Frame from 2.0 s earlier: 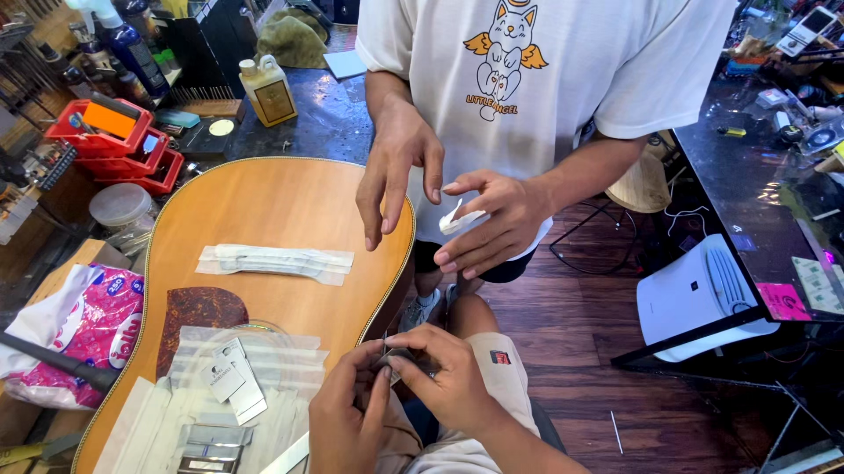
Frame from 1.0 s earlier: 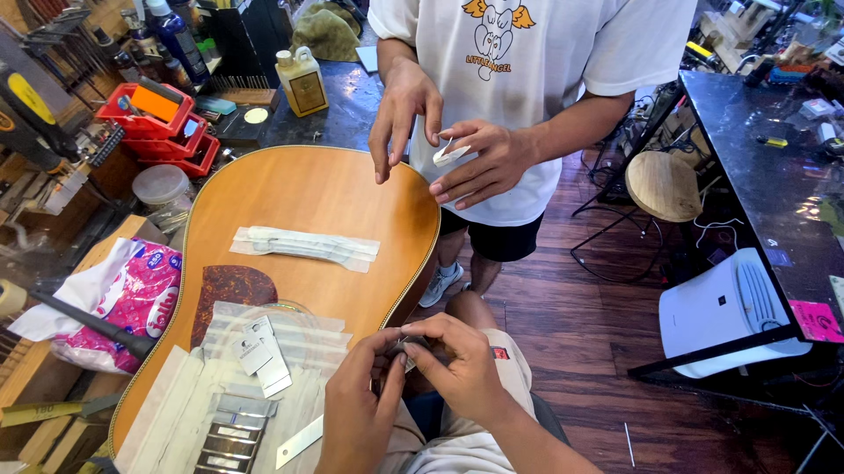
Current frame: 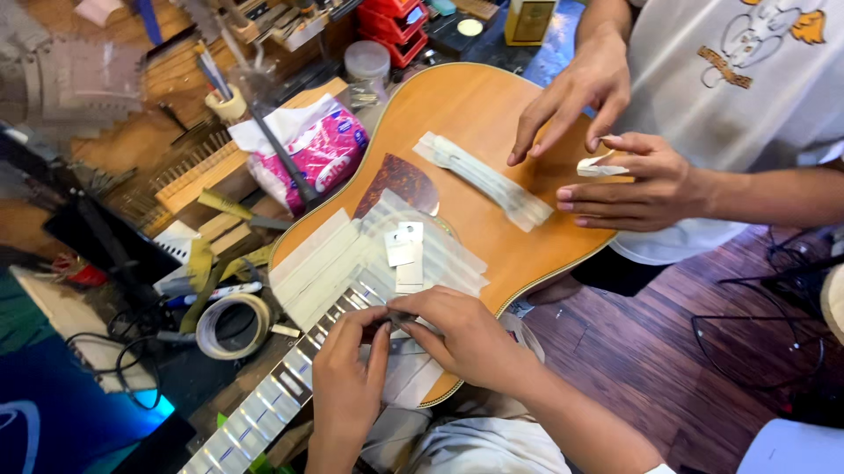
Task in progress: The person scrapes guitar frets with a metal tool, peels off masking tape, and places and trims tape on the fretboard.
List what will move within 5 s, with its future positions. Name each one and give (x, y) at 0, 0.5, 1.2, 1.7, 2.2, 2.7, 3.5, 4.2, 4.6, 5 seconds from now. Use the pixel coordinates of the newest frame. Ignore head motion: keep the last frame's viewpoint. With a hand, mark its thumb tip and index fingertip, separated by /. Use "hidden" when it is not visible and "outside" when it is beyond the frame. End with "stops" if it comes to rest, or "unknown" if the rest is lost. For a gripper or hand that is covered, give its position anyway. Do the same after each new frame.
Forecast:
small metal scraper blade: (394, 316) (355, 320) (410, 298) (416, 297) (389, 296) (351, 292) (345, 284) stops
left hand: (382, 329)/(387, 315) (345, 330)/(350, 316) (395, 306)/(398, 291) (403, 304)/(403, 289) (378, 305)/(377, 295) (344, 306)/(344, 296) (334, 298)/(339, 284) (333, 299)/(340, 292) stops
right hand: (405, 326)/(391, 305) (373, 344)/(354, 310) (418, 319)/(409, 284) (423, 315)/(415, 282) (403, 301)/(386, 282) (369, 292)/(353, 289) (361, 277)/(347, 273) stops

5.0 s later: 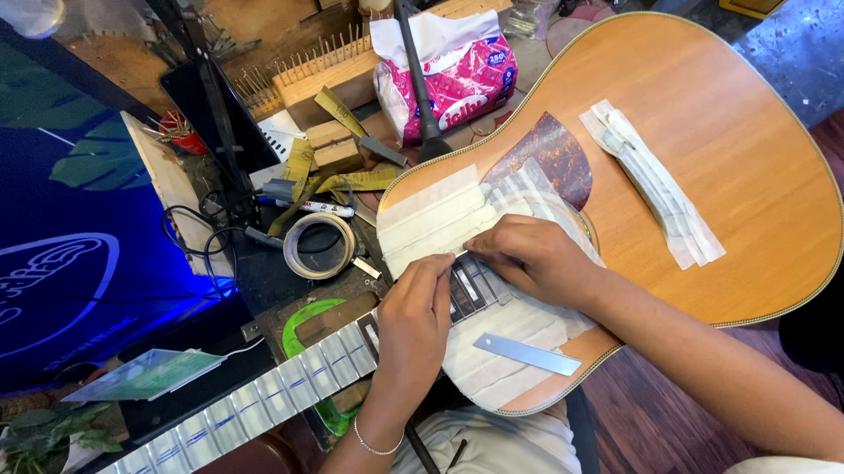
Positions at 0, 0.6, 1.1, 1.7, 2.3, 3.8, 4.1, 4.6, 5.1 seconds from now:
small metal scraper blade: (459, 254) (460, 254) (462, 259) (462, 259) (462, 260) (466, 266) (467, 274) (471, 281) (472, 281)
left hand: (444, 273)/(452, 262) (444, 273)/(452, 264) (444, 276)/(453, 267) (446, 278)/(455, 267) (446, 277)/(457, 270) (451, 284)/(461, 280) (454, 288)/(463, 285) (455, 294)/(467, 292) (456, 295)/(467, 290)
right hand: (482, 258)/(470, 249) (482, 258)/(470, 249) (485, 261)/(473, 254) (483, 264)/(474, 255) (478, 262)/(470, 257) (491, 273)/(474, 266) (490, 277)/(471, 270) (491, 281)/(476, 278) (490, 282)/(476, 278)

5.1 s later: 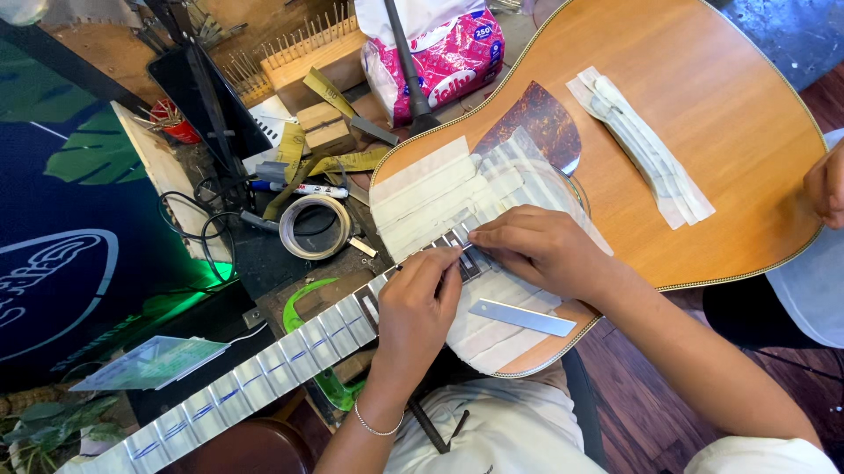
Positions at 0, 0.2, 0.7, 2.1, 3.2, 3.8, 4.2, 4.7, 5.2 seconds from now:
small metal scraper blade: (467, 246) (468, 248) (474, 256) (478, 268) (479, 271) (500, 265) (609, 286) (736, 257) hidden
left hand: (452, 261)/(463, 255) (454, 263)/(465, 257) (456, 271)/(466, 266) (466, 281)/(471, 285) (465, 283)/(471, 285) (482, 275)/(489, 273) (602, 300)/(609, 267) (600, 311)/(605, 301) (582, 301)/(591, 282)
right hand: (485, 246)/(471, 243) (487, 248)/(472, 243) (494, 255)/(485, 252) (494, 265)/(487, 265) (497, 266)/(489, 268) (518, 266)/(510, 260) (613, 288)/(626, 272) (748, 264)/(770, 266) (727, 264)/(777, 258)

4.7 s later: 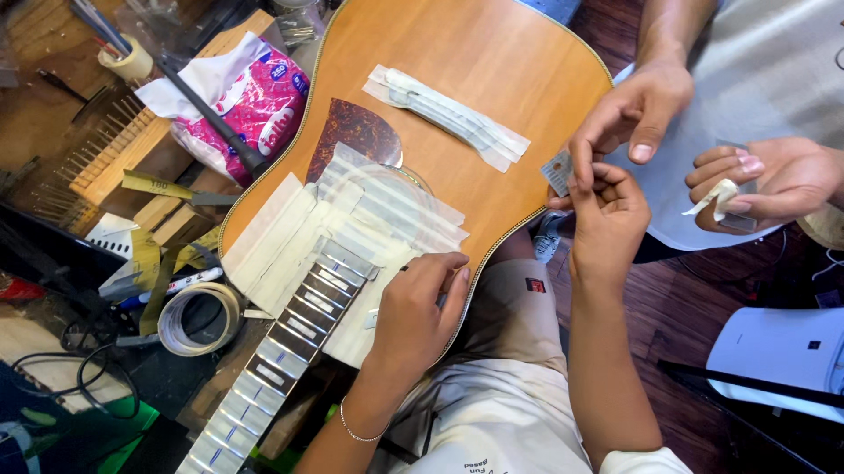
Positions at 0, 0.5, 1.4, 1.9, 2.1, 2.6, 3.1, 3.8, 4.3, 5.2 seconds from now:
long snap-off knife blade: (373, 317) (373, 317) (358, 336) (338, 353) (340, 353) (302, 379) (295, 366) stops
left hand: (466, 272)/(467, 262) (446, 272)/(444, 251) (315, 332)/(268, 304) (259, 350)/(266, 341) (258, 350)/(268, 353) (255, 352)/(264, 355) (267, 336)/(277, 320) (266, 330)/(277, 312) (267, 332)/(271, 335) (271, 329)/(272, 343)
right hand: (569, 174)/(585, 168) (547, 183)/(578, 162) (391, 327)/(382, 311) (384, 331)/(377, 312) (390, 326)/(379, 309) (354, 353)/(334, 334) (295, 335)/(272, 323) (279, 329)/(264, 323) (278, 327)/(266, 319) (276, 326)/(257, 317)

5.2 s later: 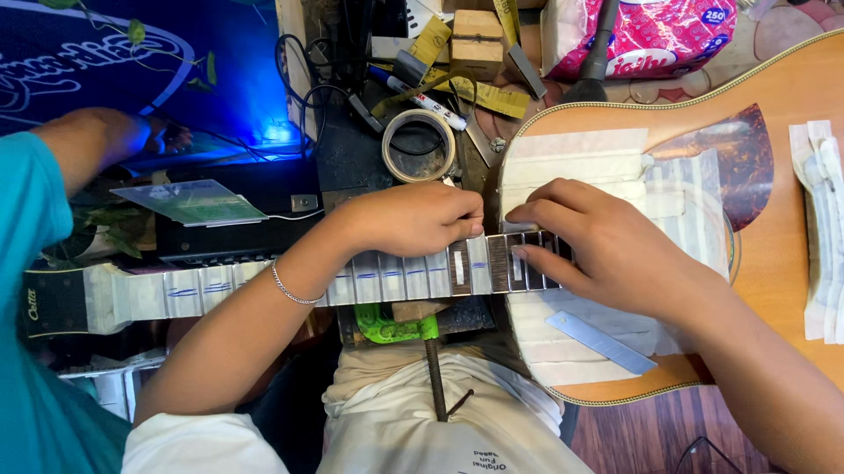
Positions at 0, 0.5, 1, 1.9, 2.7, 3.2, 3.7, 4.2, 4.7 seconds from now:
left hand: (480, 229)/(462, 235) (486, 236)/(474, 238) (489, 305)/(478, 240) (521, 288)/(511, 239) (530, 285)/(529, 233) (537, 281)/(531, 231) (546, 278)/(539, 228) (533, 220)/(546, 206) (532, 215)/(546, 205)
right hand: (521, 251)/(510, 223) (468, 402)/(461, 400) (473, 365)/(470, 343) (545, 351)/(524, 334) (560, 350)/(533, 334) (568, 349)/(540, 330) (570, 340)/(545, 325) (516, 373)/(504, 344) (547, 350)/(536, 283)

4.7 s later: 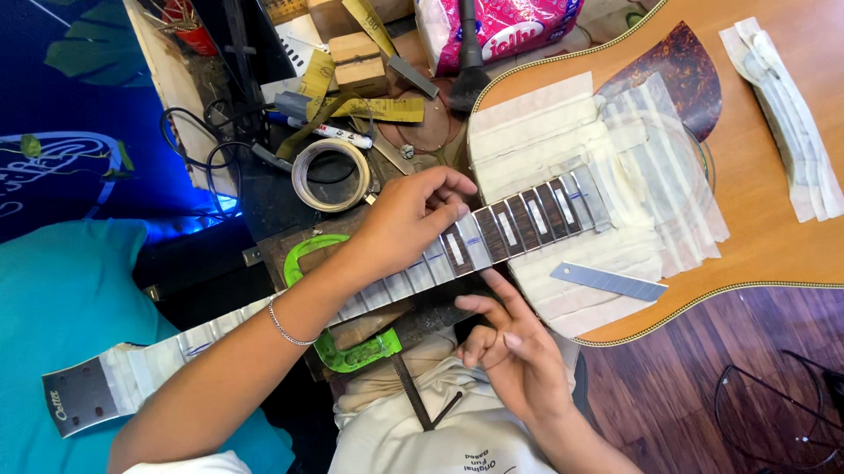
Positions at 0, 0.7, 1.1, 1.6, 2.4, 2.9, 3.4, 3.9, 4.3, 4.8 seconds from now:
short masking tape strip with blue mark: (472, 242) (472, 242) (477, 246) (470, 226) (476, 232) (479, 237) (457, 199) (450, 178) (454, 178) hidden
left hand: (462, 207)/(473, 194) (462, 206)/(473, 196) (488, 238)/(480, 219) (485, 266)/(470, 281) (478, 245)/(479, 247) (473, 222)/(473, 222) (446, 175)/(444, 180) (427, 158)/(428, 164) (441, 169)/(437, 179) (453, 198)/(443, 194)
right hand: (507, 337)/(487, 272) (534, 338)/(487, 274) (592, 369)/(565, 325) (536, 359)/(522, 342) (503, 345)/(494, 321) (497, 337)/(499, 289) (493, 339)/(491, 291) (488, 340)/(488, 291) (474, 330)/(488, 266) (451, 318)/(478, 246)

